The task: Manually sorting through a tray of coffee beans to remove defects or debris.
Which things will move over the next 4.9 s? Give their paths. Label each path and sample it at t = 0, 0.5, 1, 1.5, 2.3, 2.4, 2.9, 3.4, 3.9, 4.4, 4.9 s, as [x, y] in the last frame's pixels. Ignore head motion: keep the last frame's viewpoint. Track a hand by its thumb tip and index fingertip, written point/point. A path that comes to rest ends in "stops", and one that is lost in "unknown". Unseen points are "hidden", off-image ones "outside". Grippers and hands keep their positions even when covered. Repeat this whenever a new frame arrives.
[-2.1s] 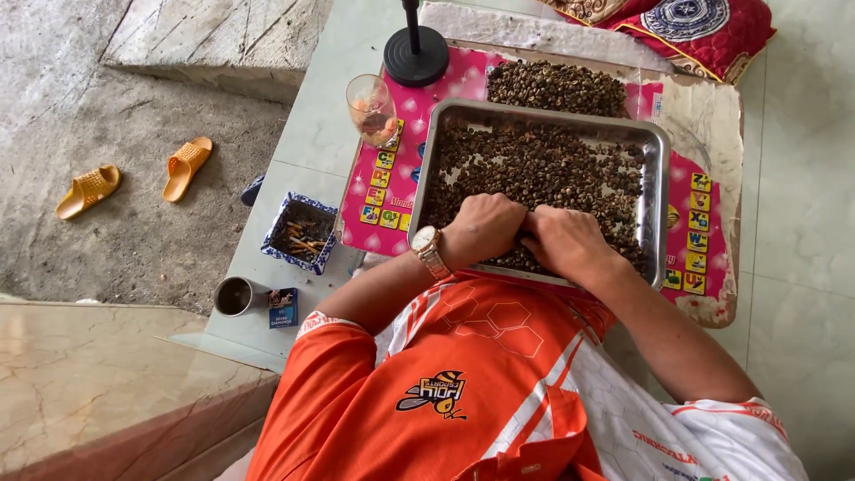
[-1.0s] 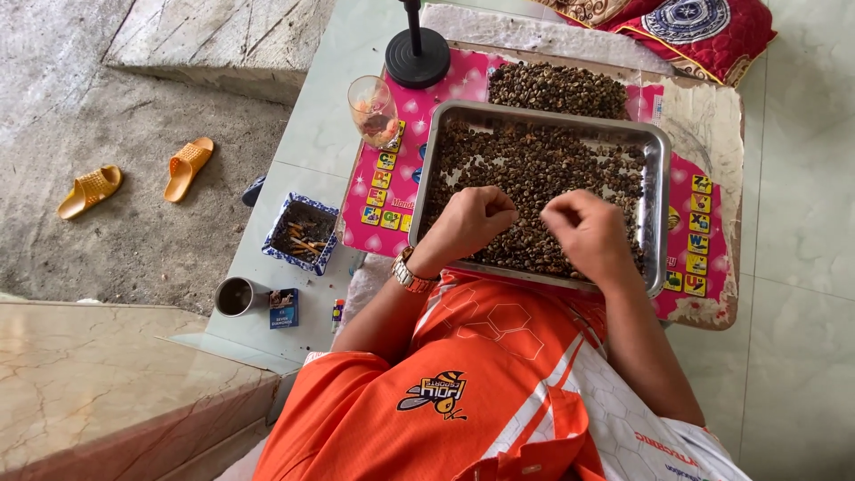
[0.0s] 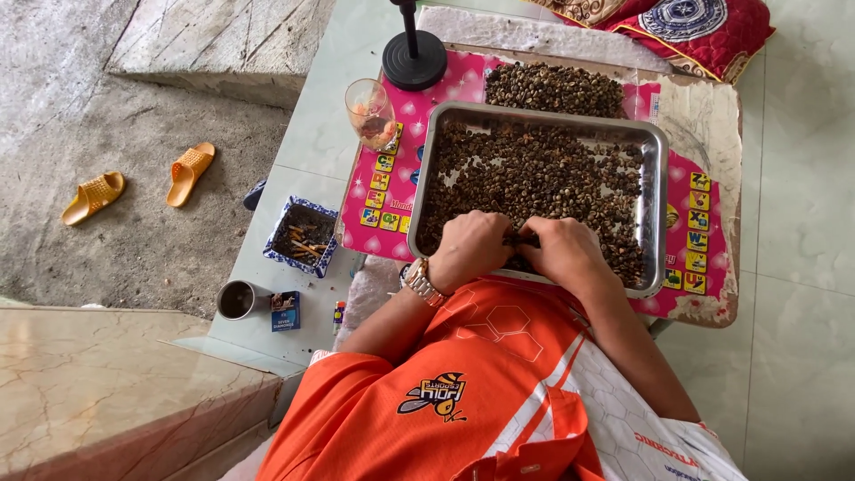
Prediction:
left hand: [509, 248]/[502, 242] [502, 237]/[499, 239] [503, 226]/[507, 228] [508, 248]/[504, 240] [480, 196]/[489, 202] [484, 196]/[497, 206] [507, 233]/[502, 232] [506, 246]/[501, 243] [504, 213]/[499, 212] [518, 125]/[505, 141] [573, 43]/[570, 68]
right hand: [520, 250]/[521, 238] [545, 225]/[541, 225] [518, 239]/[523, 235] [525, 237]/[526, 238] [520, 251]/[524, 240] [519, 250]/[520, 247] [518, 245]/[521, 248] [522, 253]/[524, 252] [535, 221]/[530, 227] [625, 112]/[598, 136] [650, 18]/[617, 16]

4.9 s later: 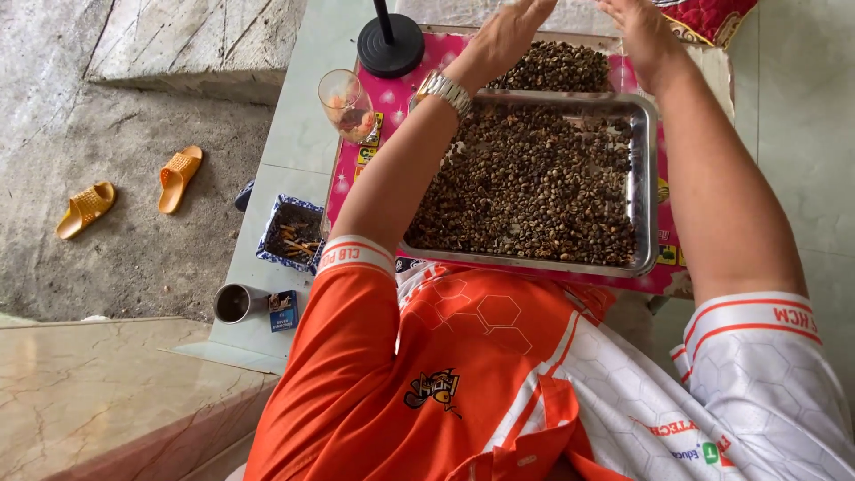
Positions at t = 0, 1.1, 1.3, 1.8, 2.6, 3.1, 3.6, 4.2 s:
left hand: [547, 11]/[549, 39] [502, 207]/[500, 215] [498, 190]/[495, 197] [490, 199]/[485, 208] [502, 82]/[504, 99] [443, 121]/[444, 143] outside outside
right hand: outside [534, 212]/[536, 212] [540, 191]/[543, 199] [522, 210]/[529, 216] [575, 115]/[575, 116] [554, 181]/[552, 151] [546, 224]/[543, 192] [550, 227]/[548, 195]

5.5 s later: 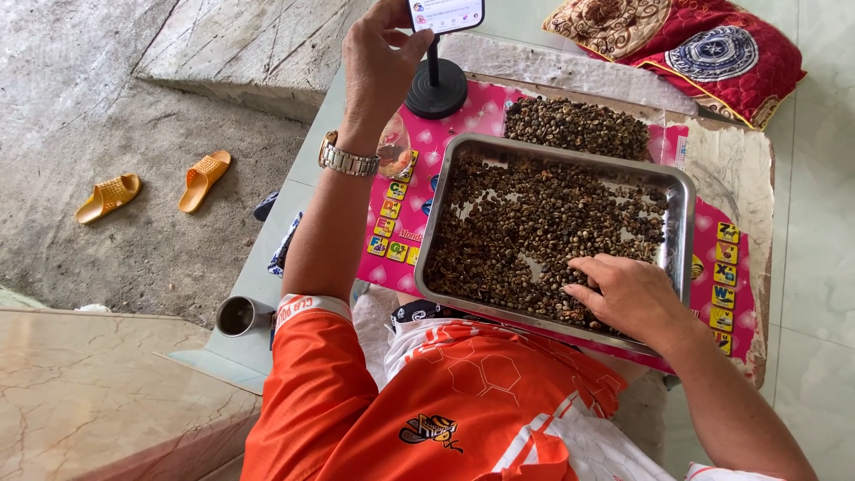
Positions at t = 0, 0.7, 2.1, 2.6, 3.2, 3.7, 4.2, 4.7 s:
left hand: [430, 34]/[424, 18] [426, 31]/[421, 13] outside/[386, 19] [428, 26]/[417, 19] [432, 37]/[425, 17] [430, 25]/[423, 14] [421, 3]/[395, 28] outside/[374, 42]

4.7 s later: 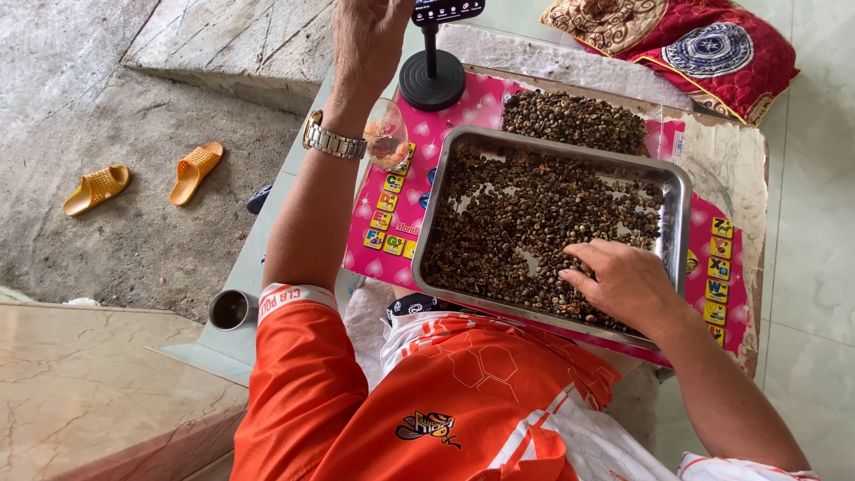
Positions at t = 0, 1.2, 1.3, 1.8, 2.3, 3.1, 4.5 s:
left hand: outside/[375, 30] [419, 4]/outside [420, 8]/outside [388, 30]/[372, 8] [474, 175]/[476, 178] [543, 230]/[548, 197] [528, 211]/[532, 206]
right hand: [565, 277]/[567, 249] [544, 279]/[547, 266] [542, 276]/[548, 269] [547, 256]/[549, 250] [552, 259]/[554, 260] [553, 233]/[565, 210] [565, 216]/[564, 213]

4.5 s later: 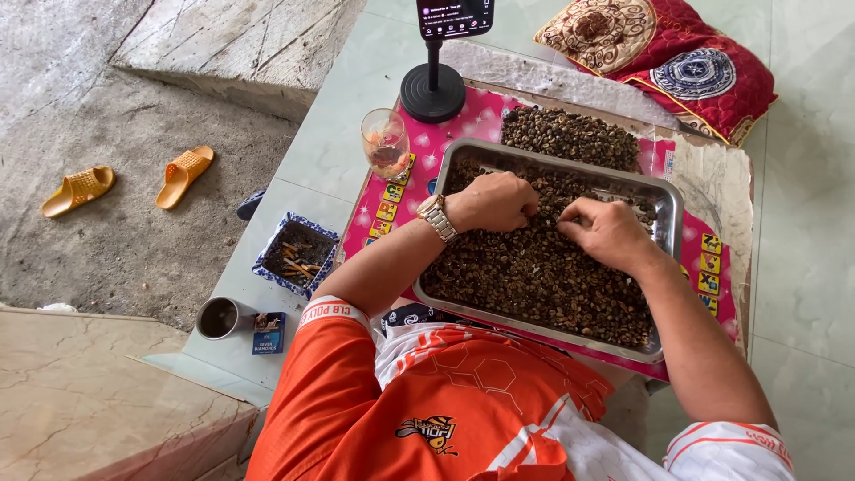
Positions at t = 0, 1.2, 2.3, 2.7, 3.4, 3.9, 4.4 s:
left hand: [527, 222]/[531, 217] [519, 261]/[517, 256] [548, 209]/[546, 214] [526, 211]/[522, 201] [537, 240]/[539, 229] [530, 232]/[525, 233] [533, 228]/[535, 224]
right hand: [564, 227]/[563, 225] [554, 245]/[561, 239] [624, 194]/[617, 192] [599, 216]/[588, 214] [570, 228]/[572, 224] [599, 197]/[593, 199] [556, 238]/[564, 227]

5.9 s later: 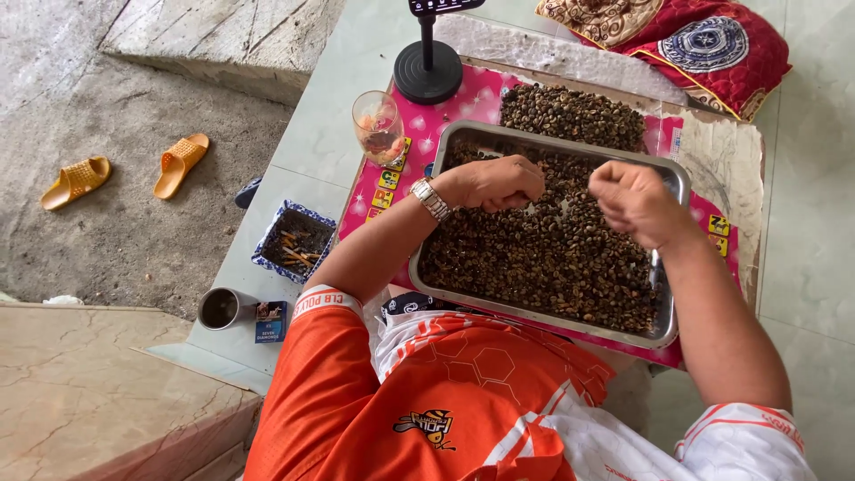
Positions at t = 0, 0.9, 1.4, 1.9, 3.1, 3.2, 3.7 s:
left hand: [539, 196]/[527, 198] [529, 162]/[530, 174] [531, 233]/[526, 231] [531, 216]/[532, 209] [551, 220]/[551, 220] [551, 220]/[549, 221] [549, 197]/[541, 207]
right hand: [595, 182]/[592, 191] [595, 176]/[599, 162] [556, 244]/[557, 241] [585, 214]/[577, 207] [604, 196]/[596, 204] [611, 195]/[598, 196] [560, 231]/[566, 222]

